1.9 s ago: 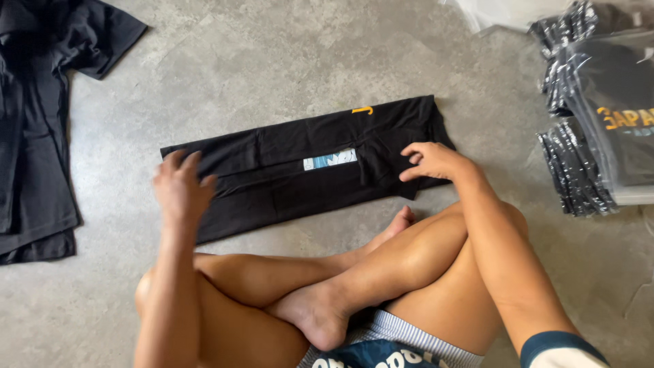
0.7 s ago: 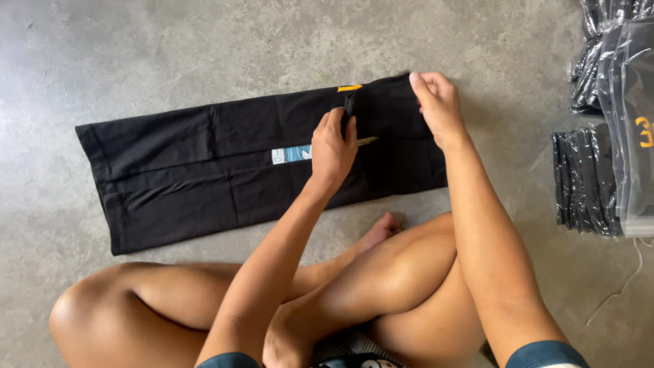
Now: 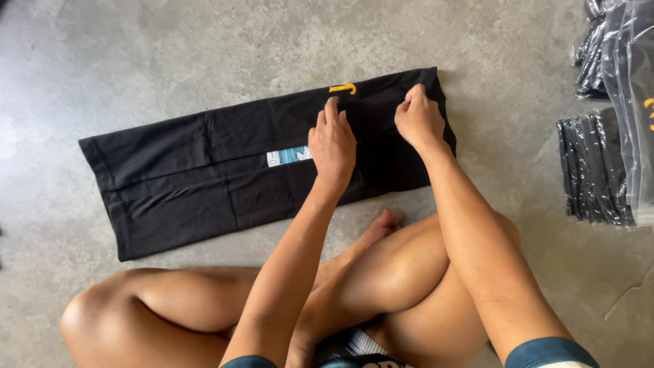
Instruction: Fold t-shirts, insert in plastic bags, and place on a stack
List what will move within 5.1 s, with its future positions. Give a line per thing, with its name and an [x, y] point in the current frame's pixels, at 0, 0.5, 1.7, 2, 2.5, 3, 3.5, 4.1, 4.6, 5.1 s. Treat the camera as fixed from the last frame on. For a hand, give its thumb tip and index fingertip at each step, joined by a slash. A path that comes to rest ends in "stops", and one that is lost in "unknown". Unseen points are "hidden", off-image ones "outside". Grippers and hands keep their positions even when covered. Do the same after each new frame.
black printed t-shirt: [268, 164] [273, 163] [271, 166] [263, 165] [231, 177] [252, 179] [381, 139] [374, 123] [310, 139] [297, 145]
left hand: [341, 112]/[334, 97] [349, 113]/[342, 94] [91, 163]/[84, 143] [96, 152]/[87, 146] [71, 160]/[55, 144] [75, 125]/[44, 100] [416, 37]/[406, 14] [348, 162]/[349, 122] [333, 191]/[294, 178] [218, 89]/[205, 97]
right hand: [402, 102]/[407, 102] [403, 85]/[415, 77] [345, 123]/[353, 92] [162, 250]/[162, 233] [114, 248]/[128, 248] [166, 266]/[172, 241] [444, 161]/[440, 135] [460, 146]/[462, 144] [374, 128]/[380, 131] [322, 58]/[333, 61]

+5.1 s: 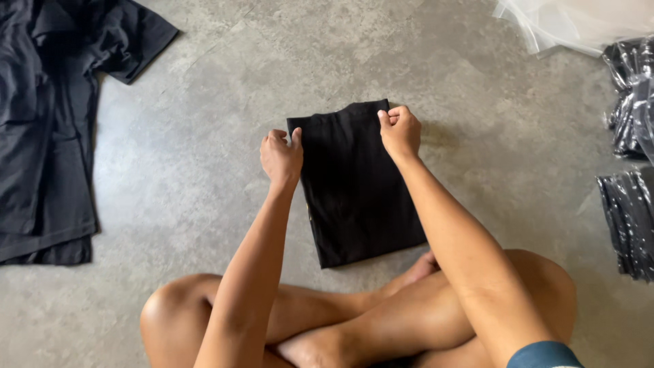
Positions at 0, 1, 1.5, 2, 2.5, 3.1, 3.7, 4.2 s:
left hand: [297, 133]/[284, 139] [313, 213]/[305, 219] [324, 247]/[316, 246] [333, 256]/[323, 260] [340, 251]/[331, 229] [351, 222]/[322, 193] [339, 179]/[314, 155] [340, 165]/[323, 137]
right hand: [382, 115]/[390, 118] [415, 175]/[422, 177] [418, 216]/[423, 213] [432, 227]/[436, 223] [383, 214]/[385, 196] [362, 206]/[366, 177] [377, 159]/[381, 133] [364, 146]/[362, 118]

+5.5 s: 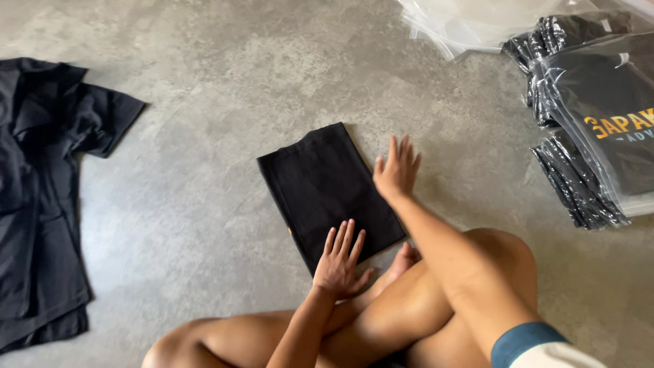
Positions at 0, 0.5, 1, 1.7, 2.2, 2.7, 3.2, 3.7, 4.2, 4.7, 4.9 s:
black printed t-shirt: [330, 197] [330, 197] [330, 197] [330, 197] [330, 197] [330, 197] [330, 197] [329, 194] [328, 196] [325, 213] [324, 209]
clear plastic zip bag: hidden hidden [486, 6] [316, 178] [275, 170] [243, 191] [254, 201] [198, 193] [171, 216] stops
left hand: [374, 271]/[364, 231] [375, 263]/[366, 226] [375, 263]/[366, 226] [266, 271]/[276, 236] [276, 242]/[279, 246] [280, 245]/[277, 247] [258, 242]/[255, 242] [258, 256]/[224, 236] [288, 248]/[271, 234] [351, 205]/[323, 196] [349, 192]/[324, 183]
right hand: [381, 158]/[395, 134] [461, 60]/[469, 57] [479, 58]/[480, 44] [317, 254]/[305, 259] [322, 234]/[315, 228] [307, 227]/[325, 201] [322, 227]/[320, 207] [367, 191]/[381, 181] [362, 199]/[373, 182] [346, 225]/[334, 189] [333, 236]/[325, 207]

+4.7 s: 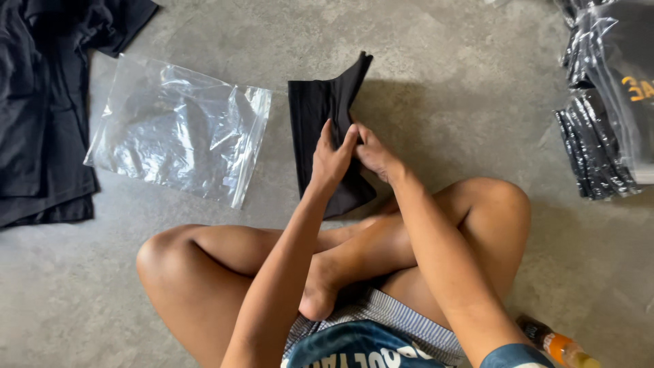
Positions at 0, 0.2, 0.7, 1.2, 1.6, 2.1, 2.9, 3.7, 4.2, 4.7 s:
black printed t-shirt: [329, 138] [329, 134] [345, 135] [341, 128] [334, 144] [332, 141] [335, 149] [333, 150] [311, 165] [317, 162]
clear plastic zip bag: [179, 130] [179, 130] [179, 130] [179, 130] [179, 130] [179, 130] [179, 130] [182, 119] [216, 111] [278, 98]
left hand: [356, 127]/[329, 120] [356, 117]/[333, 109] [358, 104]/[350, 98] [305, 118]/[307, 110] [294, 126]/[283, 131] [290, 118]/[276, 100] [340, 159]/[335, 141] [249, 158]/[248, 151] [242, 125]/[242, 124] [318, 144]/[318, 150]
right hand: [348, 149]/[342, 113] [334, 154]/[330, 128] [371, 120]/[361, 116] [376, 110]/[385, 119] [368, 116]/[381, 115] [358, 120]/[377, 115] [332, 136]/[331, 140] [330, 135]/[333, 126] [303, 161]/[300, 153] [317, 149]/[307, 144]

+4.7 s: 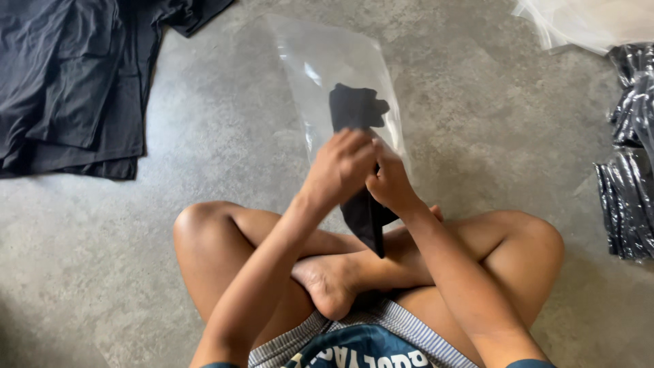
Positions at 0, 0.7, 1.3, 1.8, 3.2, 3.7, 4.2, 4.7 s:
black printed t-shirt: [362, 169] [389, 159] [394, 151] [401, 149] [396, 137] [396, 137] [402, 127] [405, 125]
clear plastic zip bag: [340, 102] [402, 131] [406, 147] [408, 146] [395, 140] stops
left hand: [375, 151]/[373, 157] [364, 179]/[365, 160] [417, 239]/[418, 233] [375, 189]/[373, 188] [404, 114]/[409, 82] [415, 102]/[415, 69] [396, 157]/[394, 119] [408, 166]/[400, 123]
right hand: [368, 156]/[359, 150] [387, 130]/[388, 122] [406, 137]/[408, 134] [397, 158]/[437, 137] [359, 151]/[350, 135] [366, 147]/[359, 126] [469, 121]/[465, 140] [453, 106]/[452, 126]

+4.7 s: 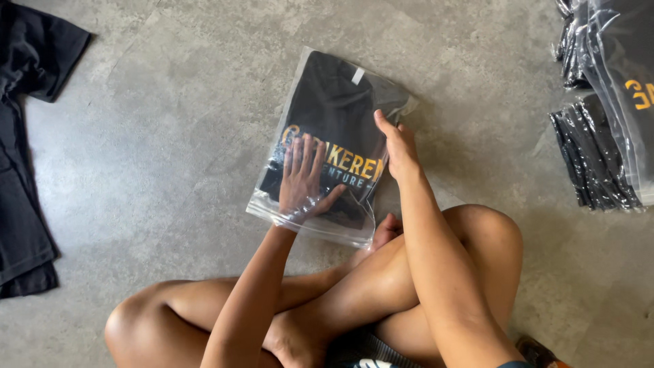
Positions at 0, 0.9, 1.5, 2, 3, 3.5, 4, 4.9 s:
black printed t-shirt: [329, 143] [287, 128] [290, 132] [299, 121] stops
clear plastic zip bag: [330, 149] [286, 136] [289, 144] [299, 133] [295, 136] [295, 138] [299, 143] [298, 146]
left hand: [346, 188]/[322, 143] [327, 207]/[289, 165] [309, 221]/[282, 186] [315, 219]/[300, 188] [258, 215]/[201, 207] [260, 213]/[203, 206] [266, 219]/[199, 212] [267, 229]/[198, 214]
right hand: [375, 109]/[384, 123] [337, 166]/[331, 167] [348, 189]/[368, 163] [340, 203]/[356, 170] [300, 222]/[284, 210] [288, 224]/[276, 215] [293, 225]/[290, 214] [375, 197]/[392, 195]

